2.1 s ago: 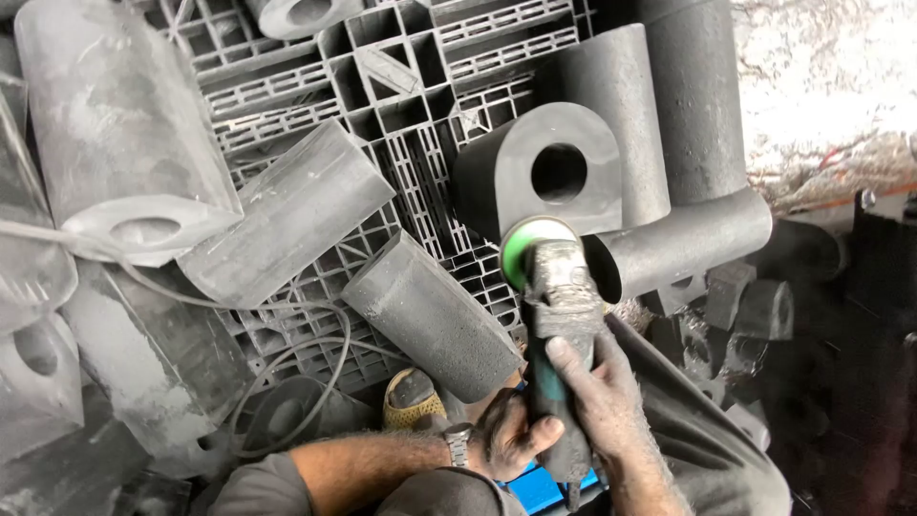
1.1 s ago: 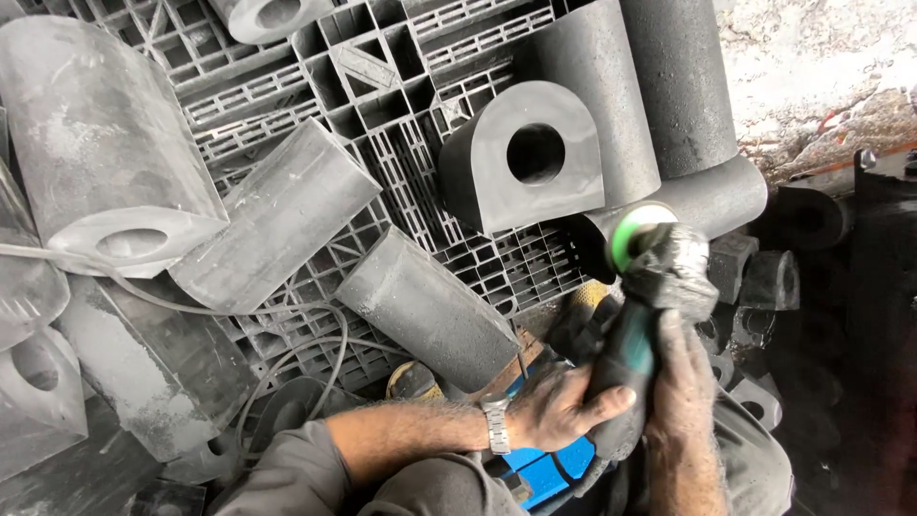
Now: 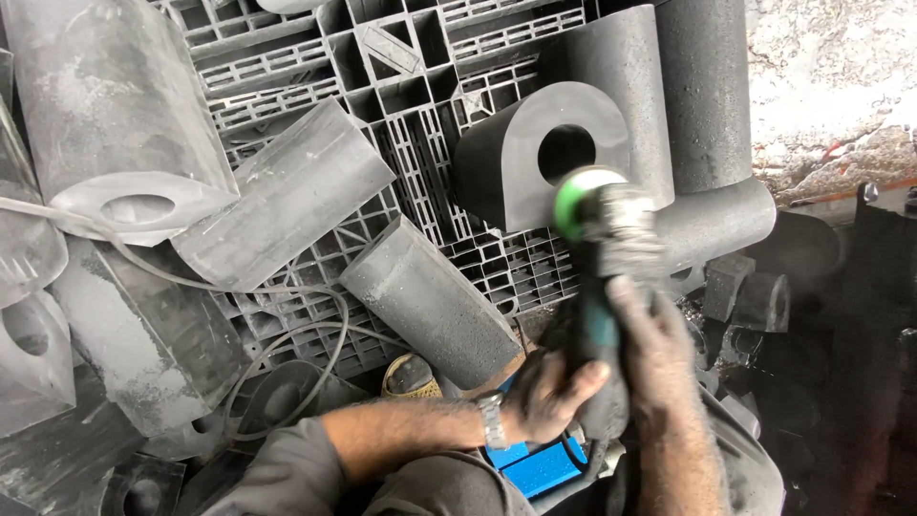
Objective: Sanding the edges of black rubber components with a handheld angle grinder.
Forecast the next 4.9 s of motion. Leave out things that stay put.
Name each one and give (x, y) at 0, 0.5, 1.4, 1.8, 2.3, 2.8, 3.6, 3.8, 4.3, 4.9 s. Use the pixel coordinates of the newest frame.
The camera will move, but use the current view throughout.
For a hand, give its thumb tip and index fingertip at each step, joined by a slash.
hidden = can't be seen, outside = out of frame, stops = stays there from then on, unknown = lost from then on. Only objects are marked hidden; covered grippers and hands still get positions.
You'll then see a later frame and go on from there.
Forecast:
angle grinder with green disc: (608, 280) (624, 243) (629, 265) (636, 319) (624, 306) (636, 311) (636, 295) (575, 280) (636, 262) (634, 224)
left hand: (602, 375)/(603, 387) (607, 326)/(602, 346) (615, 342)/(601, 367) (607, 378)/(608, 374) (595, 375)/(596, 372) (605, 385)/(611, 378) (614, 363)/(620, 363) (572, 369)/(580, 369) (617, 335)/(610, 351) (613, 290)/(618, 301)
right hand: (622, 285)/(618, 275) (645, 231)/(632, 230) (659, 260)/(639, 251) (666, 318)/(642, 302) (650, 296)/(626, 289) (664, 312)/(638, 304) (656, 284)/(641, 276) (583, 287)/(595, 273) (658, 251)/(639, 250) (659, 202)/(640, 209)

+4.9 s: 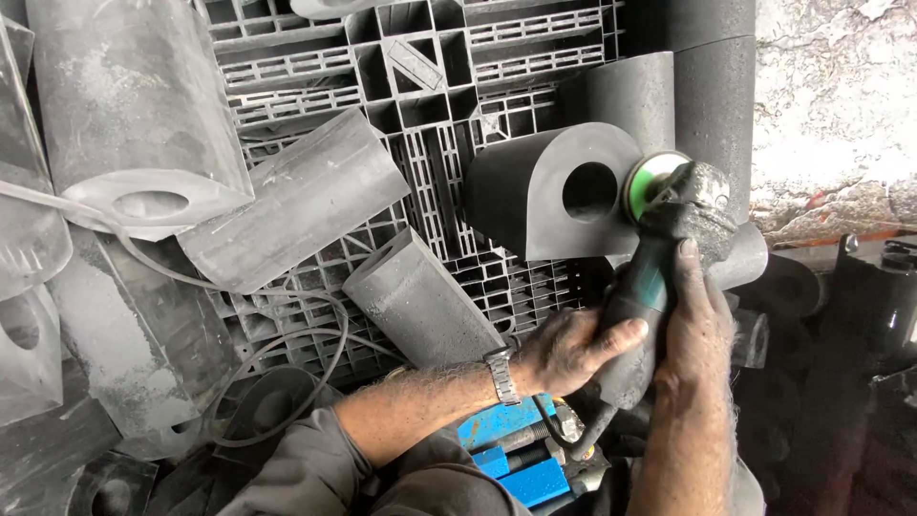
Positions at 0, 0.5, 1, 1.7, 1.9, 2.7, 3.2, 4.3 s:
angle grinder with green disc: (659, 261) (655, 247) (695, 329) (746, 379) (726, 368) (616, 383) (553, 294) (601, 273)
black D-shaped rubber component: (556, 191) (556, 191) (556, 191) (556, 191) (577, 192) (521, 240) stops
left hand: (635, 326)/(632, 335) (636, 309)/(632, 326) (634, 335)/(590, 314) (539, 282)/(585, 200) (508, 252)/(564, 200) (550, 434)/(537, 415) (530, 374)/(541, 365) (574, 345)/(587, 341)
right hand: (689, 244)/(663, 245) (685, 225)/(662, 231) (739, 308)/(698, 302) (814, 392)/(744, 356) (788, 378)/(722, 346) (637, 387)/(625, 364) (556, 304)/(560, 281) (602, 271)/(607, 252)

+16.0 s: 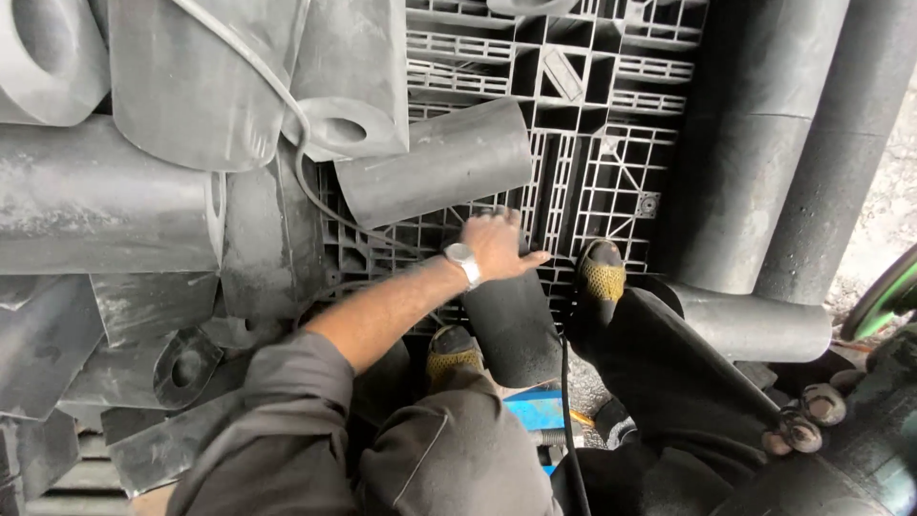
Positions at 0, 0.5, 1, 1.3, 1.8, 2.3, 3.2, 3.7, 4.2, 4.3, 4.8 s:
angle grinder with green disc: hidden (897, 456) outside (903, 472) (870, 466) (750, 365) (716, 296) (702, 274) (696, 273) (687, 269) (674, 268)
black D-shaped rubber component: (509, 308) (527, 308) (665, 117) (678, 99) (653, 90) (659, 119) (665, 121) (647, 120) stops
left hand: (542, 255)/(513, 208) (560, 317)/(517, 278) (685, 197)/(658, 126) (678, 184)/(681, 123) (585, 141)/(640, 105) (604, 165)/(655, 123) (665, 192)/(683, 140) (668, 331)/(668, 326) (666, 332)/(665, 321) (657, 331)/(657, 321) (640, 330)/(652, 308)

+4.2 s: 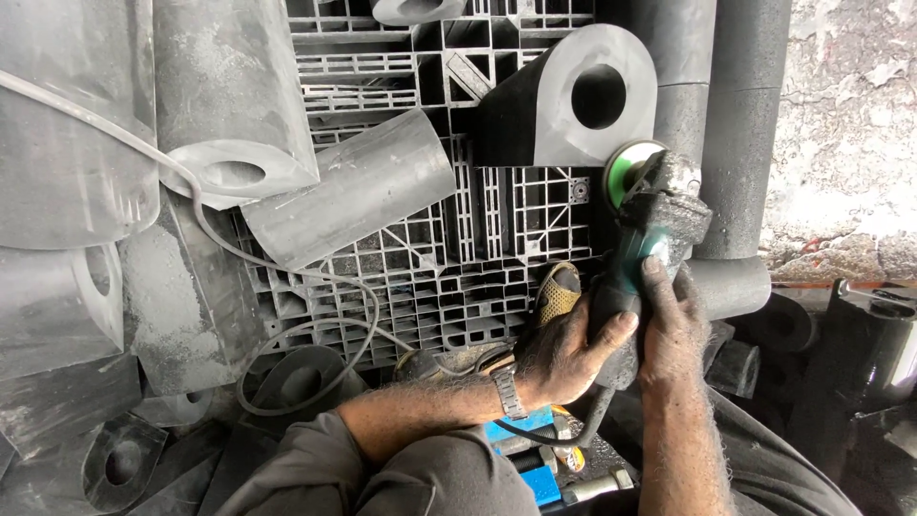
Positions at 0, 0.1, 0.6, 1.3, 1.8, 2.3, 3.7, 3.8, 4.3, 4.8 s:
angle grinder with green disc: (645, 251) (636, 248) (623, 250) (631, 243) (623, 241) (611, 243) (595, 218) (604, 240) (604, 233) (617, 226)
left hand: (627, 322)/(623, 305) (618, 322)/(615, 307) (601, 325)/(608, 295) (603, 315)/(620, 290) (596, 313)/(604, 290) (587, 316)/(600, 295) (577, 307)/(583, 271) (585, 320)/(592, 278) (581, 309)/(586, 273) (591, 303)/(597, 284)
right hand: (655, 266)/(656, 255) (645, 266)/(650, 249) (628, 266)/(641, 249) (624, 260)/(641, 240) (619, 255)/(629, 235) (612, 259)/(632, 242) (589, 247)/(616, 225) (600, 259)/(620, 238) (599, 245)/(616, 225) (613, 245)/(649, 239)

